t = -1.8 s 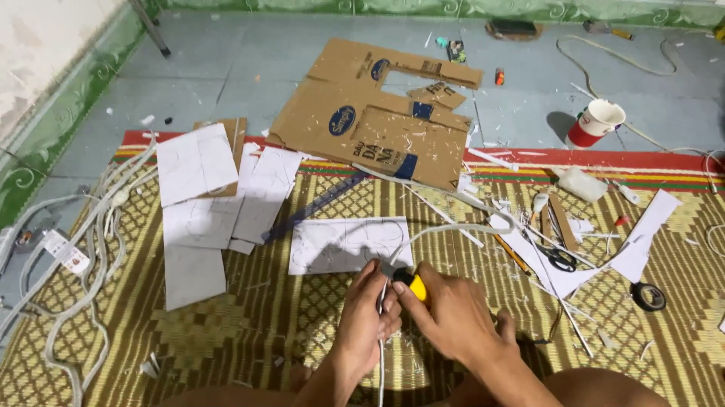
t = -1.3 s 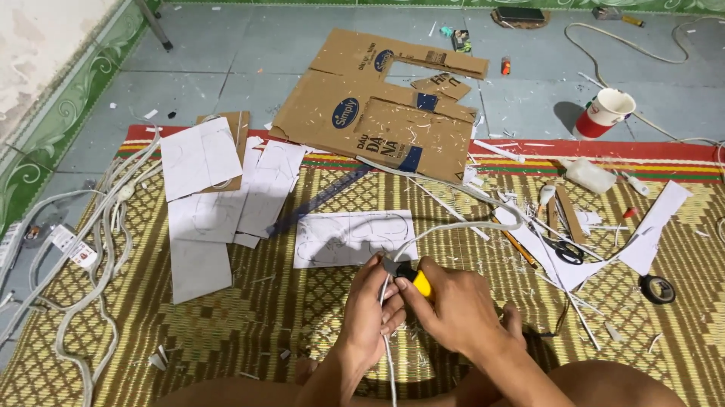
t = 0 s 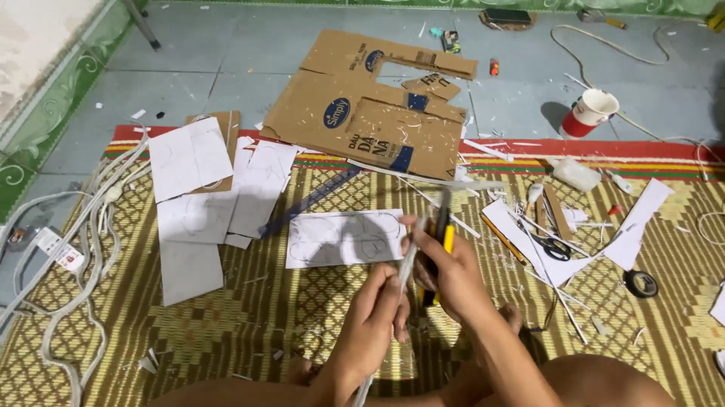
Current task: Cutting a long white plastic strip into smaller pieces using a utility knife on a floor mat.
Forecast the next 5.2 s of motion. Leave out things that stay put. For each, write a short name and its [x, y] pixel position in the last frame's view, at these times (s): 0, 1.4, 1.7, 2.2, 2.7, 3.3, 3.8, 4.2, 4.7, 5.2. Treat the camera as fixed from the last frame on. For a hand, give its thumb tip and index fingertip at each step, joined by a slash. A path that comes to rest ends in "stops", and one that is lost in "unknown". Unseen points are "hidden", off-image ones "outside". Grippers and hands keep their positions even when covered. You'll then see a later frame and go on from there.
yellow and black utility knife: [443, 240] [397, 291] [398, 289] [404, 287] [402, 290] [423, 279] [420, 275] [411, 283] [411, 283] hidden
long white plastic strip: [408, 262] [375, 263] [376, 261] [381, 263] [381, 266] [388, 272] [395, 260] [387, 259] [390, 259] [380, 261]
left hand: [396, 280]/[410, 290] [362, 259]/[381, 280] [361, 257]/[379, 283] [367, 262]/[376, 294] [364, 263]/[378, 296] [373, 271]/[374, 305] [377, 277]/[391, 278] [380, 263]/[395, 277] [380, 269]/[396, 279] [371, 278]/[382, 302]
right hand: [419, 237]/[402, 223] [382, 291]/[400, 300] [388, 292]/[400, 291] [389, 289]/[408, 293] [385, 293]/[406, 289] [403, 274]/[411, 283] [406, 273]/[418, 286] [392, 282]/[412, 295] [392, 282]/[408, 288] [464, 239]/[454, 261]

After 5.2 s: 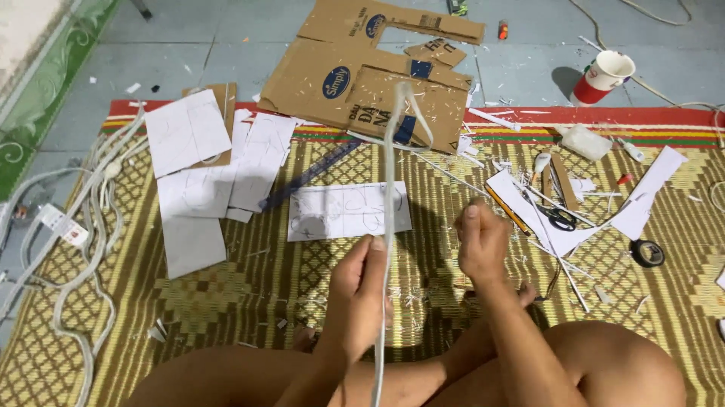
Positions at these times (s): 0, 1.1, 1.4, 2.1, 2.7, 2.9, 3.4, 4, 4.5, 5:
yellow and black utility knife: hidden hidden hidden [456, 218] [438, 232] [422, 241] [407, 253] [412, 248] [408, 253] [408, 253]
long white plastic strip: [389, 232] [407, 227] [392, 223] [412, 212] [388, 211] [389, 212] [385, 223] stops
left hand: [379, 249]/[390, 273] [403, 252]/[412, 265] [385, 225]/[395, 251] [402, 234]/[403, 220] [377, 207]/[392, 223] [381, 216]/[397, 228] [372, 214]/[391, 237] [373, 224]/[398, 240] [373, 220]/[392, 248] [373, 221]/[393, 248]
right hand: [474, 211]/[463, 234] [456, 224]/[448, 244] [416, 235]/[407, 261] [420, 219]/[416, 215] [423, 229]/[420, 242] [416, 241]/[414, 257] [391, 251]/[406, 268] [398, 246]/[413, 263] [392, 252]/[415, 267] [391, 252]/[415, 266]

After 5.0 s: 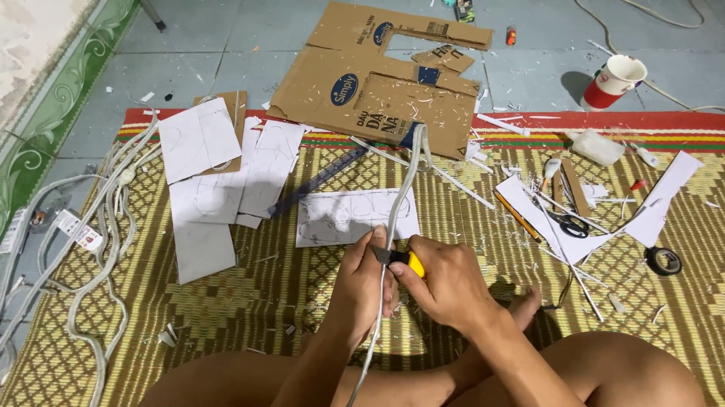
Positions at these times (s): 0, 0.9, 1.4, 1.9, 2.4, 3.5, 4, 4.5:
yellow and black utility knife: [412, 262] [421, 258] [476, 220] [421, 260] [454, 229] [444, 256] [445, 256] [432, 250]
long white plastic strip: [390, 237] [397, 240] [393, 249] [399, 238] [418, 246] [399, 237] [392, 241] [388, 243]
left hand: [377, 231]/[397, 257] [386, 238]/[406, 257] [382, 249]/[395, 277] [392, 249]/[406, 250] [411, 257]/[423, 277] [395, 227]/[402, 215] [383, 225]/[397, 215] [375, 238]/[395, 260]
right hand: [395, 261]/[420, 275] [405, 256]/[422, 271] [469, 212]/[468, 235] [405, 258]/[423, 272] [445, 222]/[449, 246] [410, 259]/[402, 251] [411, 261]/[396, 251] [414, 247]/[403, 236]

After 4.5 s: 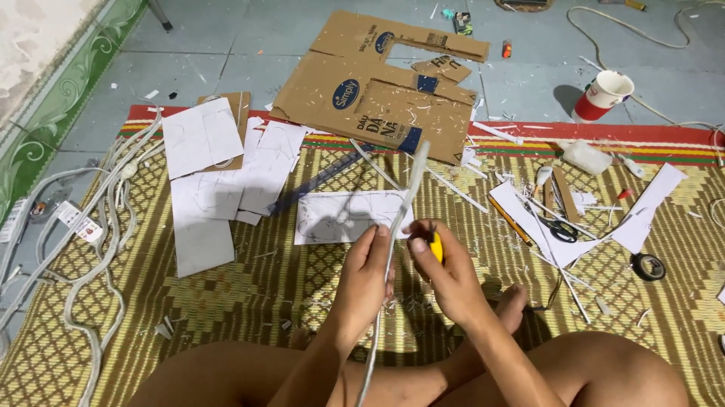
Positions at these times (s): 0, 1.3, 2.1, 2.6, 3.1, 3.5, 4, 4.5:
yellow and black utility knife: [435, 245] [416, 256] [440, 237] [456, 224] [462, 231] [453, 242] [460, 229] [483, 211]
long white plastic strip: [392, 237] [392, 241] [389, 236] [419, 228] [423, 231] [406, 235] [424, 235] [451, 215]
left hand: [379, 231]/[398, 254] [381, 234]/[402, 244] [378, 236]/[390, 260] [423, 248]/[431, 246] [410, 238]/[410, 232] [401, 228]/[406, 230] [425, 258]/[429, 261] [328, 224]/[324, 215]
right hand: [418, 242]/[406, 231] [402, 252]/[419, 267] [485, 217]/[465, 253] [423, 230]/[413, 222] [434, 230]/[428, 227] [422, 246]/[422, 244] [437, 219]/[420, 217] [457, 204]/[456, 191]

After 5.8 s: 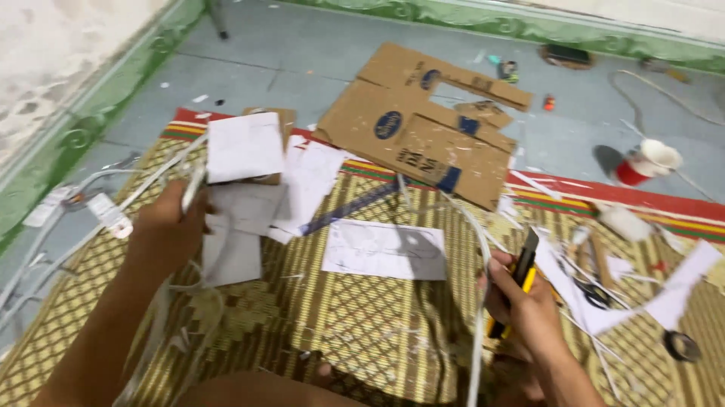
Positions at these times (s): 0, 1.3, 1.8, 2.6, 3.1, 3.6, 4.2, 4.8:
yellow and black utility knife: [521, 277] [564, 289] [600, 279] [605, 287] [636, 282] [602, 286] [550, 290] [557, 296]
long white plastic strip: [486, 266] [523, 279] [534, 292] [561, 276] [588, 285] [553, 278] [499, 288] [514, 297]
wavy white plastic strip: [181, 215] [531, 320] [525, 303] [538, 297] [360, 317] [147, 365] stops
left hand: [201, 201]/[202, 196] [527, 264]/[524, 239] [534, 278]/[541, 256] [547, 305]/[549, 292] [332, 202]/[333, 192] [184, 173]/[201, 149] [494, 308]/[506, 262] [502, 305]/[513, 326]
right hand: [499, 267]/[493, 256] [526, 277]/[526, 276] [575, 263]/[552, 241] [573, 273]/[548, 257] [615, 260]/[599, 246] [597, 251]/[570, 247] [519, 282]/[510, 278] [530, 291]/[515, 271]

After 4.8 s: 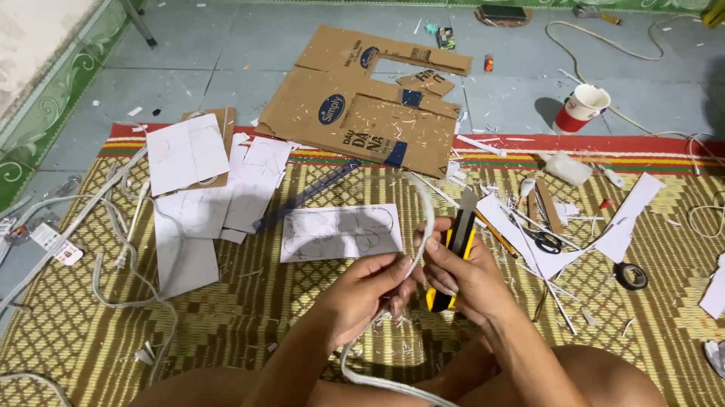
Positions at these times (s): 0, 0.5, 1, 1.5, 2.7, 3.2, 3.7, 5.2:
yellow and black utility knife: [455, 246] [445, 227] [431, 252] [407, 265] [425, 252] [402, 270] hidden [422, 250]
long white plastic strip: [418, 254] [405, 238] [392, 239] [388, 244] [403, 253] [383, 256] [375, 261] [399, 261]
left hand: [406, 263]/[419, 282] [407, 256]/[408, 267] [390, 251]/[404, 258] [383, 252]/[399, 262] [399, 264]/[408, 279] [376, 245]/[393, 267] [361, 246]/[378, 274] [395, 270]/[399, 284]
right hand: [431, 246]/[419, 230] [418, 228]/[411, 224] [418, 247]/[419, 268] [399, 263]/[409, 277] [405, 237]/[383, 235] [391, 267]/[396, 282] [446, 229]/[439, 253] [440, 239]/[393, 232]

